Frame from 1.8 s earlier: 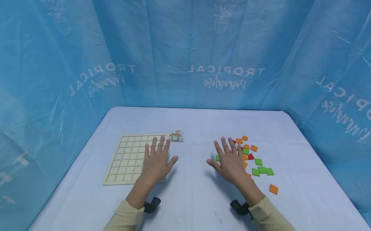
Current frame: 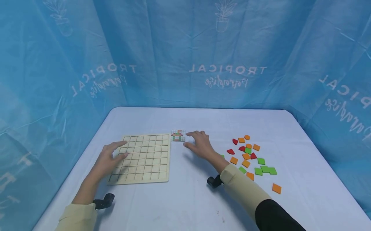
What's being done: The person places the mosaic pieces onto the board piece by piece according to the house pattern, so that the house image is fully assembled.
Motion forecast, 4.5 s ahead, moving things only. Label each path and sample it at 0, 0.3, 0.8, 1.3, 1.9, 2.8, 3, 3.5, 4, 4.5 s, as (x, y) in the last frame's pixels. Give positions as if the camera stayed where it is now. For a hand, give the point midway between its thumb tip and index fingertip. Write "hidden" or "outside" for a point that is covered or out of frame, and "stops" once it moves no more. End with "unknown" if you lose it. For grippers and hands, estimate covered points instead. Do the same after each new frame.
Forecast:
cream grid board: (141, 158) (141, 158) (141, 158) (141, 159) (141, 158) (157, 159) (164, 159) (180, 160) (189, 160) (196, 160)
house pattern card: (178, 135) (178, 135) (178, 135) (178, 136) (178, 136) (195, 136) (200, 136) (212, 136) (221, 137) (227, 138)
left hand: (123, 147) (117, 149) (114, 154) (114, 157) (114, 159) (129, 159) (136, 159) (152, 160) (161, 160) (167, 159)
right hand: (181, 138) (179, 137) (178, 136) (178, 136) (178, 136) (195, 137) (200, 137) (212, 137) (220, 138) (227, 139)

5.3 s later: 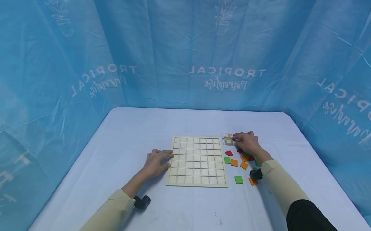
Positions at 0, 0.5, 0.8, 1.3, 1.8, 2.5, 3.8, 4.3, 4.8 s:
green square tile: (239, 180) (239, 180) (239, 180) (239, 180) (239, 180) (239, 180) (240, 183) (233, 179) (206, 167)
right hand: (229, 141) (229, 140) (229, 140) (229, 140) (233, 139) (234, 167) (234, 181) (228, 177) (202, 166)

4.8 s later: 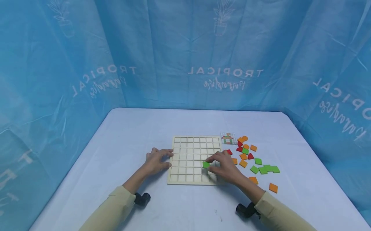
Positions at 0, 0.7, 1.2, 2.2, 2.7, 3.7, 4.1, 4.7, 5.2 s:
green square tile: (206, 165) (183, 162) stops
green square tile: (276, 169) (276, 169) (276, 169) (276, 169) (276, 169) (276, 171) (277, 171) (276, 169) (242, 163)
right hand: (202, 165) (181, 161) (179, 162) (193, 158) (240, 161) (269, 170) (270, 171) (268, 168) (235, 163)

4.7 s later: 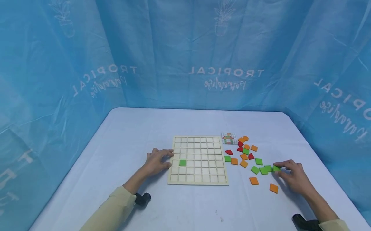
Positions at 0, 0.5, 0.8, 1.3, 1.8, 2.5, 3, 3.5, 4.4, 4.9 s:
green square tile: (276, 169) (243, 163) (215, 164) (185, 167) (183, 169) stops
right hand: (269, 168) (236, 163) (209, 164) (179, 167) (177, 169) (177, 168) (205, 162) (247, 162) (263, 169) (263, 170)

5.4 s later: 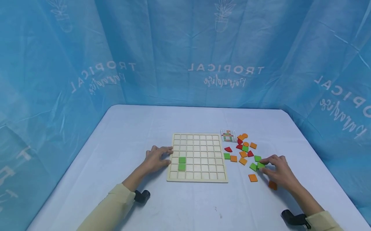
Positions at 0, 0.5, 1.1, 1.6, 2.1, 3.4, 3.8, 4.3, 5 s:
green square tile: (261, 165) (220, 169) (184, 172) (181, 173) stops
right hand: (254, 165) (214, 169) (179, 173) (175, 174) (175, 174) (220, 155) (228, 157) stops

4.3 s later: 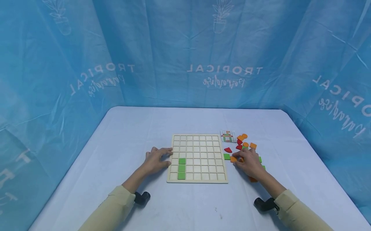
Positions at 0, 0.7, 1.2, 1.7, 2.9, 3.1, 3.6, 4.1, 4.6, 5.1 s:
orange square tile: (234, 159) (234, 158) (215, 160) (192, 173) (189, 176) stops
right hand: (228, 159) (228, 158) (210, 160) (188, 173) (186, 174) (192, 172) (221, 167) (242, 175) (246, 177) (246, 178)

